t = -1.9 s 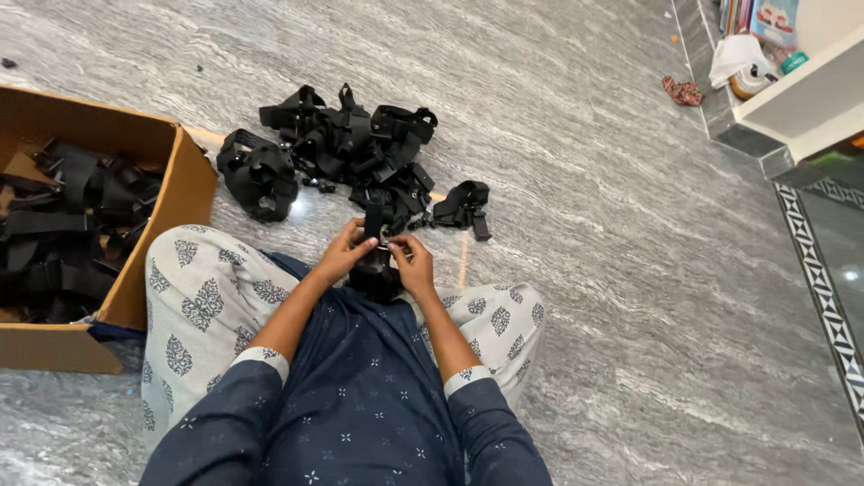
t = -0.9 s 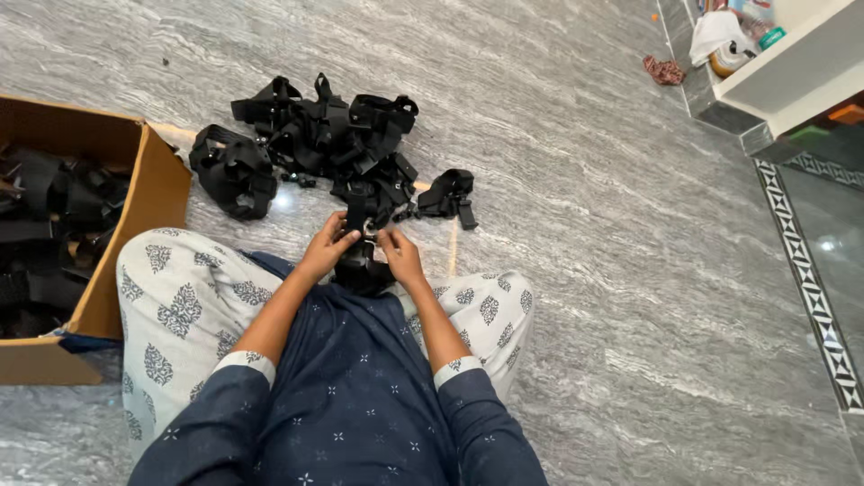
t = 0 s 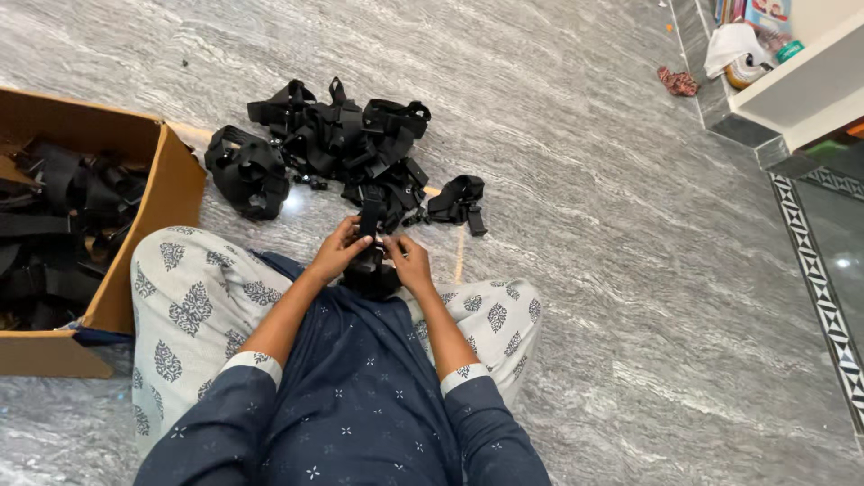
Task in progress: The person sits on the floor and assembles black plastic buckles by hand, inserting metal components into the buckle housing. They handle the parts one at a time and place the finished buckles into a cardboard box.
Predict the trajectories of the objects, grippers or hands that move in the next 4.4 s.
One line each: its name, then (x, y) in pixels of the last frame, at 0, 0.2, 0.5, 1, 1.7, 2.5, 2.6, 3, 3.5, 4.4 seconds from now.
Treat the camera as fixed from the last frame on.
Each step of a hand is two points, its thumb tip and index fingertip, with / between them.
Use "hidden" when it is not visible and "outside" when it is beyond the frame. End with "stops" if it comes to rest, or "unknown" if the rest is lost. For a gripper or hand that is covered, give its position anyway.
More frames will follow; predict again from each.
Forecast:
right hand: (384, 240)/(384, 243) (382, 250)/(388, 241) (386, 244)/(391, 238) (387, 239)/(391, 243) (387, 243)/(389, 245) (375, 251)/(380, 253) (376, 250)/(379, 251) (370, 254)/(374, 243) (386, 246)/(387, 245) (377, 247)/(384, 246)

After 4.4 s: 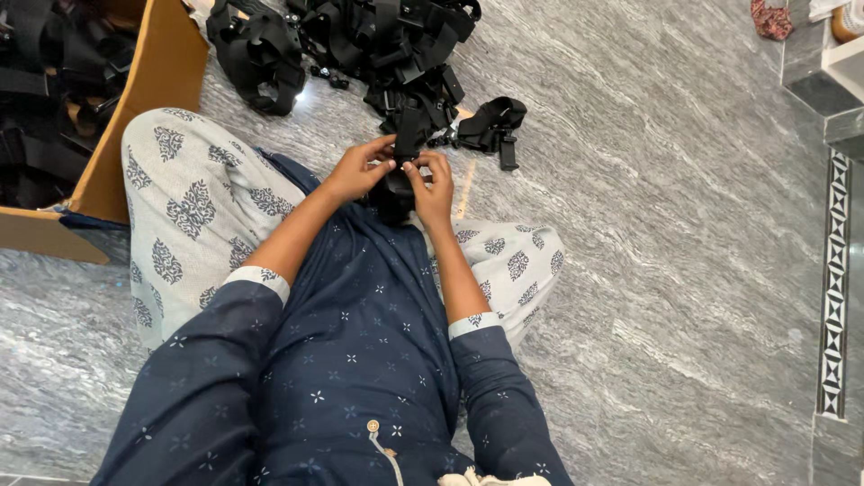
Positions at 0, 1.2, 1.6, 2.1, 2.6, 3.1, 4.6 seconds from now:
left hand: (391, 166)/(397, 138) (397, 171)/(402, 155) (398, 171)/(401, 156) (398, 172)/(400, 149) (398, 174)/(407, 153) (378, 157)/(383, 132) (392, 163)/(392, 131)
right hand: (406, 164)/(413, 165) (409, 176)/(417, 178) (407, 175)/(421, 176) (410, 172)/(416, 167) (409, 177)/(421, 181) (420, 163)/(428, 158) (417, 163)/(418, 159)

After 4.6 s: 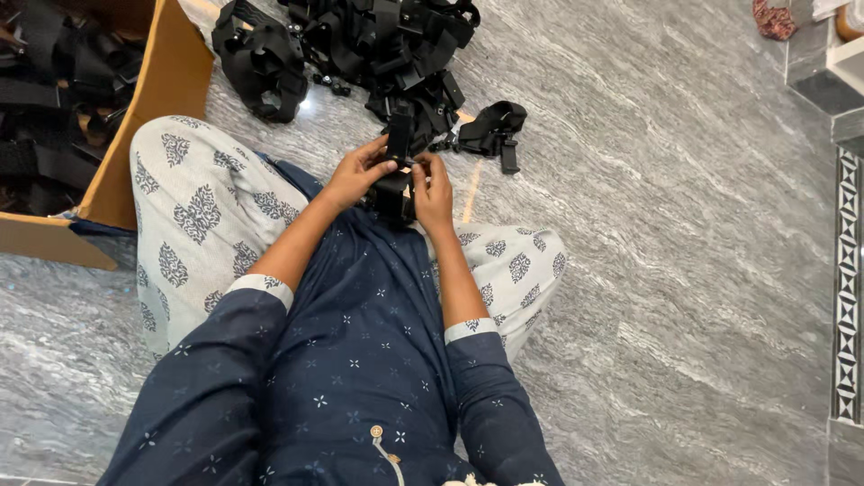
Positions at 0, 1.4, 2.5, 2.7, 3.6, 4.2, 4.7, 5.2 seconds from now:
left hand: (393, 167)/(392, 135) (396, 169)/(396, 139) (404, 191)/(415, 164) (400, 189)/(415, 162) (393, 173)/(412, 155) (390, 170)/(409, 153) stops
right hand: (417, 167)/(418, 163) (424, 162)/(417, 168) (447, 162)/(449, 168) (448, 162)/(450, 167) (449, 162)/(440, 176) (452, 171)/(451, 158) (454, 164)/(457, 162) (453, 164)/(448, 165)

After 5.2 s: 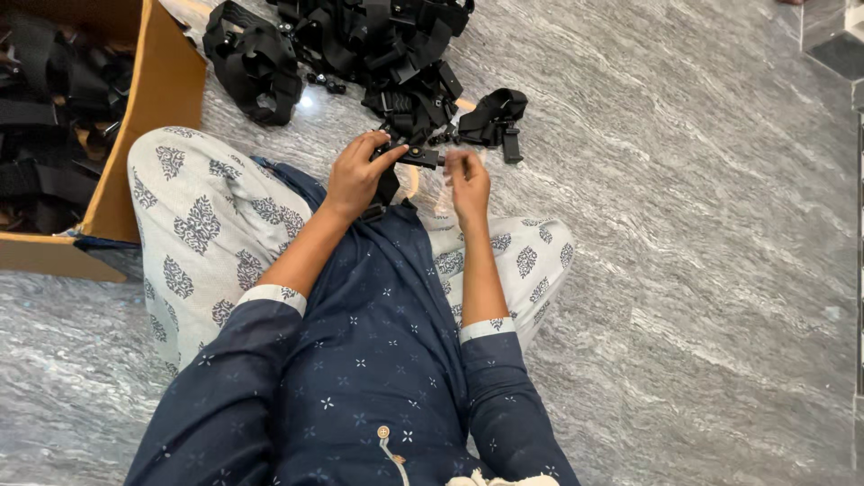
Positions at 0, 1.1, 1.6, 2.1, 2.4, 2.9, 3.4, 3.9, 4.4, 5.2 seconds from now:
black strap harness with plastic clamp mount: (394, 170) (400, 169) (415, 186) (415, 195) (413, 195) (414, 193) (416, 193) (414, 189) (394, 176) (401, 179)
left hand: (382, 161)/(402, 144) (389, 174)/(400, 147) (408, 191)/(415, 167) (411, 202)/(420, 180) (410, 200)/(419, 179) (410, 198)/(418, 178) (410, 199)/(418, 179) (409, 195)/(413, 172) (394, 174)/(389, 130) (410, 175)/(408, 134)
right hand: (450, 153)/(446, 155) (450, 154)/(450, 148) (456, 151)/(454, 148) (451, 155)/(454, 146) (463, 153)/(460, 148) (458, 157)/(458, 151) (458, 158)/(456, 154) (460, 158)/(453, 154) (426, 159)/(422, 156) (445, 152)/(433, 147)

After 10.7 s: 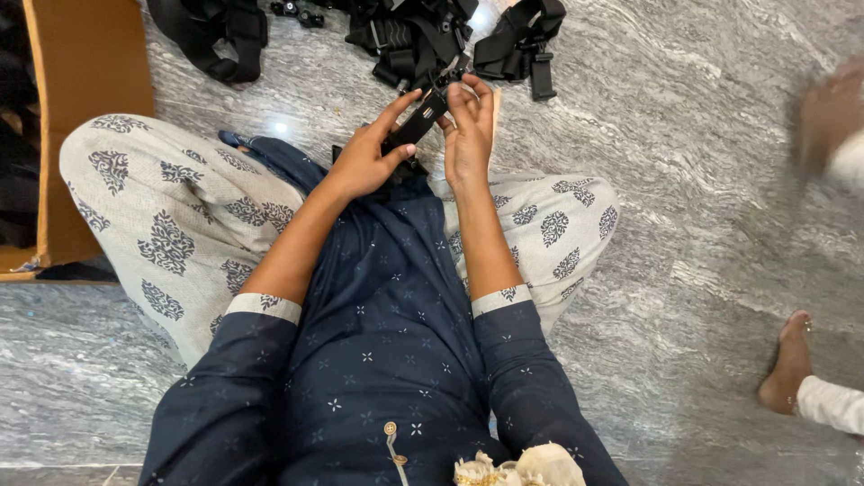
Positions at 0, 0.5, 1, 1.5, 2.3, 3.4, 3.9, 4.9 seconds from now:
left hand: (413, 153)/(414, 88) (413, 151)/(414, 86) (411, 150)/(413, 84) (411, 150)/(410, 80) (410, 146)/(408, 78) (405, 152)/(395, 82) stops
right hand: (457, 90)/(467, 77) (453, 96)/(469, 72) (453, 87)/(476, 66) (453, 94)/(468, 67) (461, 88)/(467, 69) (452, 91)/(472, 70) (445, 88)/(469, 66) (436, 97)/(459, 67)

